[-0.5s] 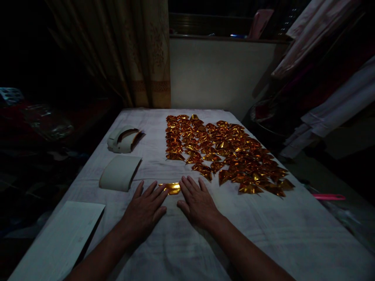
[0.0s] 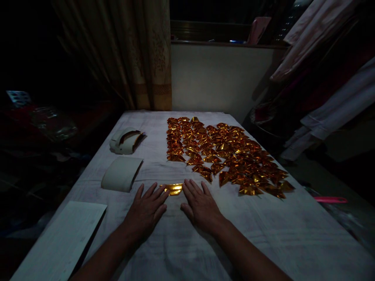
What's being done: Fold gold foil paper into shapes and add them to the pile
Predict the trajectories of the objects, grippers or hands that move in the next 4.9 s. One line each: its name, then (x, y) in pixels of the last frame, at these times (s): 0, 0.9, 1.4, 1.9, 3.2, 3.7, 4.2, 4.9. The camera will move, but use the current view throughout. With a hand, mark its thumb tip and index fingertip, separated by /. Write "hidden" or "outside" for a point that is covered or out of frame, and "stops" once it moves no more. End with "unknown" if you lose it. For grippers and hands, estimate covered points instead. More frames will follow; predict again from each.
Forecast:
folded gold foil ingot: (173, 189) (174, 184) (170, 165) (169, 166) (168, 170) (168, 146) (159, 125) (158, 127)
left hand: (164, 205)/(170, 193) (166, 184)/(165, 185) (162, 166)/(162, 166) (161, 168)/(162, 165) (161, 168)/(163, 169) (151, 161)/(156, 164) (145, 161)/(154, 170) (145, 161)/(154, 170)
right hand: (180, 204)/(181, 186) (183, 184)/(179, 184) (177, 166)/(172, 164) (179, 169)/(174, 166) (178, 169)/(173, 170) (180, 149)/(179, 155) (168, 126)/(170, 128) (167, 146)/(167, 147)

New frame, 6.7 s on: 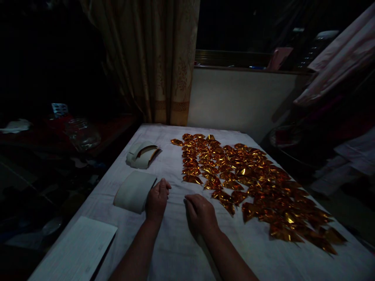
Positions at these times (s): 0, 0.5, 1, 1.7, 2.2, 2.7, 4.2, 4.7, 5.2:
gold foil sheet with pale back: (135, 191) (135, 191) (135, 191) (147, 184) (149, 183) (148, 182) (187, 194) (186, 208) (182, 207)
left hand: (163, 179)/(169, 189) (173, 185)/(172, 191) (146, 193)/(136, 179) (148, 191)/(147, 187) (148, 190)/(150, 191) (149, 189)/(148, 196) (181, 204)/(184, 205) (174, 197)/(175, 192) (173, 201)/(172, 200)
right hand: (187, 200)/(182, 199) (191, 200)/(184, 198) (190, 201)/(184, 199) (189, 202)/(183, 198) (188, 201)/(183, 199) (189, 202)/(182, 199) (200, 204)/(191, 198) (197, 217)/(190, 219) (191, 204)/(185, 202)

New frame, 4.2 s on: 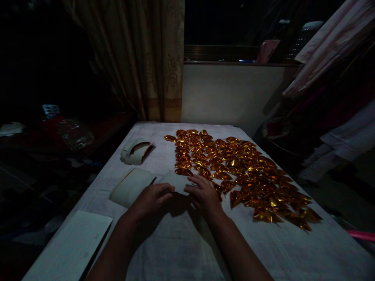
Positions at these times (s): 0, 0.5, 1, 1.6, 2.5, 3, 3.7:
gold foil sheet with pale back: (175, 184) (174, 196) (171, 193) (174, 184) (174, 189) (175, 185) (177, 183)
left hand: (171, 194)/(175, 195) (166, 189)/(168, 185) (166, 193)/(165, 192) (167, 184)/(171, 178) (171, 190)/(170, 193) (170, 181)/(166, 182) (168, 180)/(161, 180)
right hand: (190, 195)/(182, 189) (187, 205)/(181, 208) (182, 195)/(177, 194) (182, 191)/(178, 186) (185, 188)/(184, 190) (185, 188)/(185, 191) (188, 183)/(188, 185)

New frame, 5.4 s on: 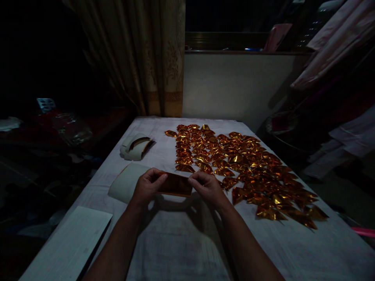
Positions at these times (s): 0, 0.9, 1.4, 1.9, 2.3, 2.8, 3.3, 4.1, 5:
gold foil sheet with pale back: (175, 184) (179, 194) (181, 195) (176, 194) (177, 194) (177, 195) (181, 196) stops
left hand: (169, 175)/(162, 178) (170, 185)/(172, 177) (170, 188)/(175, 188) (175, 191)/(176, 187) (174, 194)/(176, 187) (174, 204)/(176, 187) (172, 204)/(175, 187) (177, 206)/(175, 187) (175, 206)/(181, 191)
right hand: (189, 180)/(188, 184) (190, 186)/(190, 190) (191, 185)/(192, 189) (182, 193)/(179, 195) (177, 196)/(179, 194) (178, 204)/(181, 199) (193, 205)/(192, 202) (182, 227)/(179, 203) (182, 226)/(179, 201)

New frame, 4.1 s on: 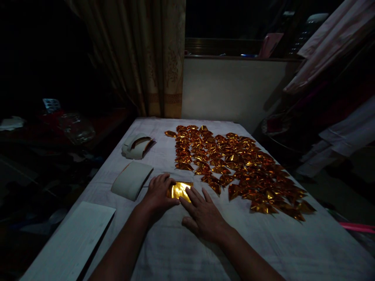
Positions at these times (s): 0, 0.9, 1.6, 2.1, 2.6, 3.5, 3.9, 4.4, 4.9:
left hand: (176, 202)/(175, 184) (175, 202)/(180, 188) (174, 198)/(175, 183) (167, 199)/(171, 183) (165, 198)/(171, 184) (164, 197)/(170, 183) (173, 203)/(176, 196) (175, 200)/(175, 201) (170, 194)/(169, 197)
right hand: (182, 221)/(178, 199) (181, 220)/(179, 197) (177, 196)/(176, 183) (191, 200)/(188, 187) (176, 211)/(171, 195) (191, 217)/(186, 198) (190, 208)/(186, 200) (190, 202)/(187, 199) (192, 195)/(192, 197)

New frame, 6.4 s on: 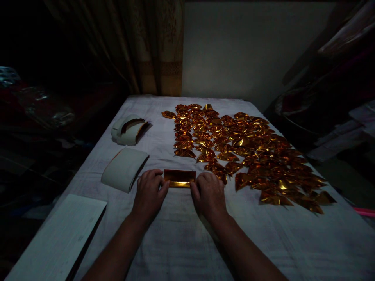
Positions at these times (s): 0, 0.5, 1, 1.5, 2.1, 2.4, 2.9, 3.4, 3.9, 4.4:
left hand: (167, 181)/(164, 188) (165, 181)/(164, 183) (165, 183)/(170, 181) (168, 183)/(169, 180) (168, 181)/(166, 185) (168, 181)/(166, 186) (169, 181)/(166, 184) (167, 182)/(168, 180) (180, 184)/(172, 179) (167, 184)/(167, 182)
right hand: (193, 181)/(195, 186) (194, 182)/(191, 181) (186, 182)/(188, 182) (184, 182)/(187, 180) (189, 181)/(190, 184) (189, 181)/(190, 184) (188, 180)/(192, 184) (191, 181)/(187, 184) (190, 181)/(188, 183) (193, 181)/(190, 184)

